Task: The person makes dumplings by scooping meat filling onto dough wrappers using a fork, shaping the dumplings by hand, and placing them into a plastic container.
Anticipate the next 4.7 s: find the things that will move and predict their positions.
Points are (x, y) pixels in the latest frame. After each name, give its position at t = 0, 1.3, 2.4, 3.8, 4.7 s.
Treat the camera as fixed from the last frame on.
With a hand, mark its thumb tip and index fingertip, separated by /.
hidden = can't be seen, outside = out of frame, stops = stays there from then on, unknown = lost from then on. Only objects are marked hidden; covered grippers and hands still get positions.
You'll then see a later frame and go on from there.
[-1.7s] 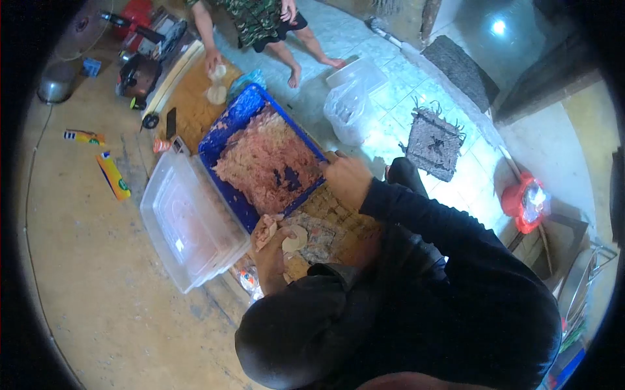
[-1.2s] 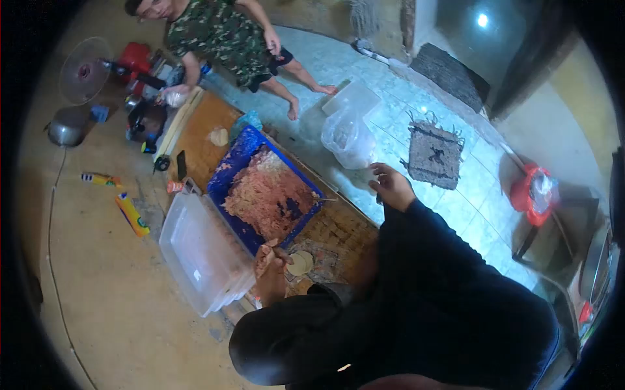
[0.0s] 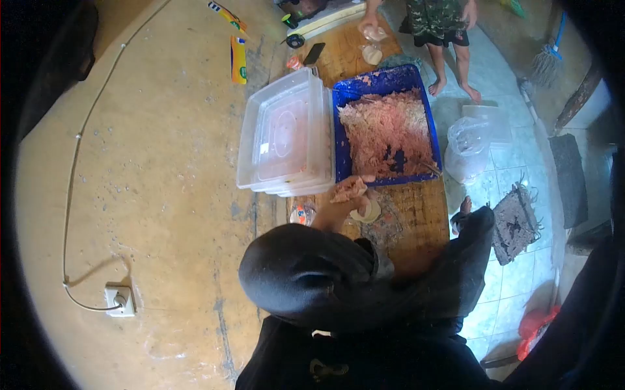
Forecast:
metal fork: (431, 169) hidden (375, 171) (376, 168) (370, 169)
meat dumpling in round wrapper: (350, 190) (355, 175) (336, 146) (348, 158) (351, 161)
left hand: (366, 193)/(370, 180) (370, 191)/(373, 149) (361, 162)/(370, 122) (370, 168)/(369, 160) (366, 166)/(363, 154)
right hand: (377, 279)/(368, 249) (411, 149)/(415, 146) (387, 171)/(391, 170) (388, 170)/(394, 171) (383, 176)/(384, 167)

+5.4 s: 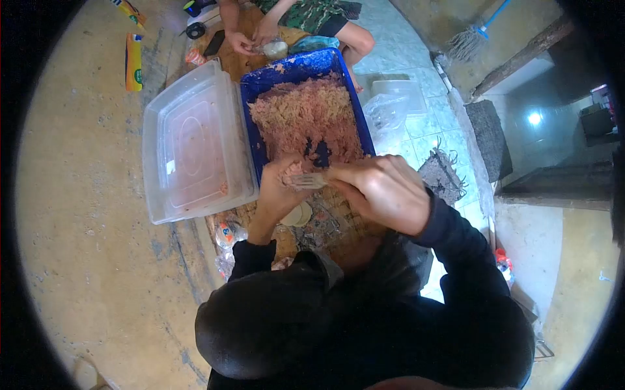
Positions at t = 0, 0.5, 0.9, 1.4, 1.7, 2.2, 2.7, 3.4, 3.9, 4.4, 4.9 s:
metal fork: (317, 180) (310, 181) (314, 180) (323, 182) (325, 176) (324, 172) (330, 173) (302, 188) (339, 229) (341, 223) (323, 149)
meat dumpling in round wrapper: (293, 175) (289, 181) (295, 178) (301, 185) (298, 181) (296, 171) (297, 171) (246, 164) (212, 164) (221, 171) (221, 171)
left hand: (319, 184)/(308, 173) (318, 183)/(306, 176) (327, 184)/(318, 165) (331, 205)/(327, 180) (334, 196)/(323, 169) (323, 174)/(318, 160) (318, 183)/(312, 167) (274, 167)/(262, 137) (211, 175)/(218, 157) (215, 189)/(218, 158) (294, 219)/(290, 204)
right hand: (342, 186)/(335, 175) (334, 185)/(330, 178) (341, 187)/(336, 176) (350, 187)/(345, 177) (355, 185)/(351, 173) (352, 181)/(345, 169) (364, 187)/(355, 169) (336, 200)/(325, 182) (364, 230)/(354, 220) (367, 236)/(350, 219) (332, 151)/(330, 143)

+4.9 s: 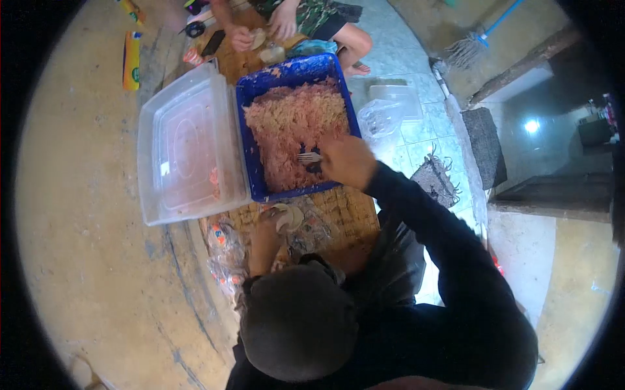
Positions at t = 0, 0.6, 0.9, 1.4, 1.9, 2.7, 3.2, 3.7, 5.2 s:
metal fork: (315, 157) hidden hidden hidden (301, 170) (315, 183) (346, 182) (342, 179) (311, 179)
meat dumpling in round wrapper: (287, 218) (274, 219) (268, 220) (259, 220) (292, 180) (293, 184) (318, 192) (305, 187) (288, 188)
right hand: (324, 160)/(323, 151) (274, 158)/(277, 149) (269, 165)/(273, 157) (269, 182)/(270, 167) (326, 192)/(304, 169) (330, 198)/(326, 189) (360, 193)/(358, 196) (351, 192)/(350, 191) (321, 179)/(335, 183)

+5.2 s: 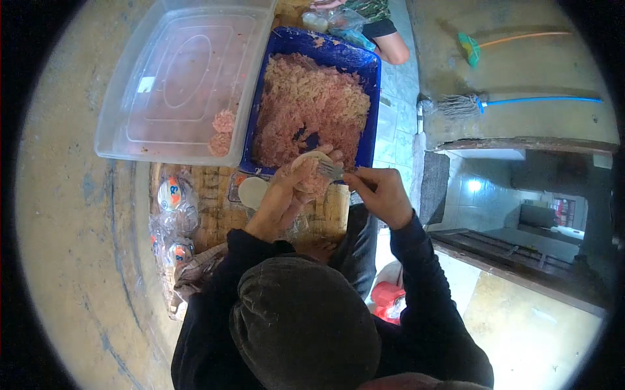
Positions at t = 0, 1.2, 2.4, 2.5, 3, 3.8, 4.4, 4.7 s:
metal fork: (336, 173) (367, 202) (352, 197) (369, 196) (362, 220) (354, 212) (349, 207) (339, 197)
meat dumpling in round wrapper: (311, 174) (348, 190) (330, 195) (316, 174) (348, 211) (347, 176) (324, 173) (316, 180)
left hand: (310, 159)/(328, 149) (350, 201)/(349, 148) (362, 208)/(361, 179) (352, 199)/(347, 168) (375, 258)/(377, 161) (377, 202)/(364, 147) (357, 184)/(342, 166) (342, 179)/(335, 167)
right hand: (351, 179)/(358, 186) (381, 215)/(379, 220) (369, 209)/(367, 204) (376, 216)/(370, 212) (375, 237)/(370, 234) (364, 221)/(361, 216) (361, 225)/(356, 223) (350, 212)/(341, 212)

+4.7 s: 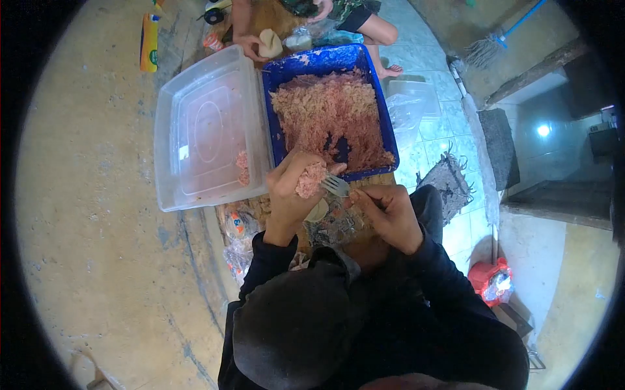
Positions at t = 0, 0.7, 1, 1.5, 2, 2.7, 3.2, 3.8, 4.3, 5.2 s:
metal fork: (340, 188) (337, 181) (373, 152) (402, 179) (346, 196) (335, 187) (341, 186) (340, 191) (362, 193) (482, 71)
meat dumpling in round wrapper: (310, 180) (318, 176) (320, 178) (317, 174) (318, 195) (317, 186) (318, 188) (314, 190) (307, 181) (296, 173)
left hand: (337, 171)/(320, 164) (326, 181)/(315, 157) (334, 181)/(320, 160) (342, 184)/(334, 159) (341, 197)/(334, 186) (344, 192)/(333, 181) (345, 197)/(332, 186) (346, 192)/(337, 181) (334, 178)/(323, 165) (320, 162)/(311, 151)
right hand: (352, 198)/(348, 201) (345, 189)/(347, 189) (375, 170)/(376, 169) (425, 205)/(415, 181) (365, 202)/(366, 196) (349, 188)/(366, 191) (353, 186)/(372, 188) (355, 193)/(369, 195) (384, 196)/(385, 194) (489, 107)/(477, 88)

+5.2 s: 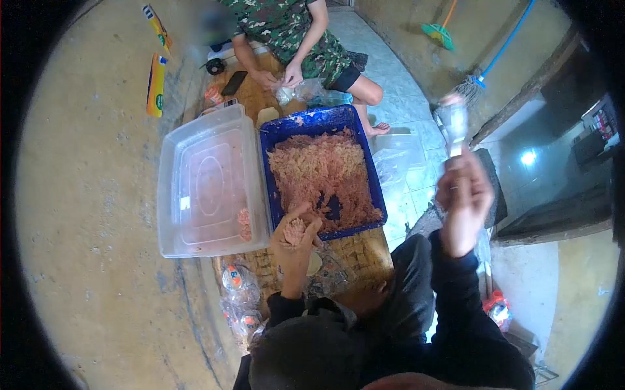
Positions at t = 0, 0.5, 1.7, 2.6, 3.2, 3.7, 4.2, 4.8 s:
metal fork: (455, 132) (369, 227) (460, 169) (349, 233) (348, 242) (354, 238) (397, 226) (395, 254)
meat dumpling in round wrapper: (295, 231) (292, 232) (316, 224) (325, 235) (326, 235) (329, 234) (215, 186) (238, 200)
left hand: (316, 221)/(308, 211) (323, 223)/(310, 225) (342, 229)/(333, 215) (346, 237)/(337, 230) (355, 238)/(341, 233) (361, 229)/(352, 227) (228, 201)/(223, 171) (234, 209)/(247, 193)
right hand: (461, 163)/(452, 147) (379, 240)/(368, 220) (476, 182)/(467, 181) (369, 235)/(372, 231) (375, 247)/(376, 242) (382, 245)/(385, 244) (418, 236)/(419, 238) (411, 260)/(413, 260)

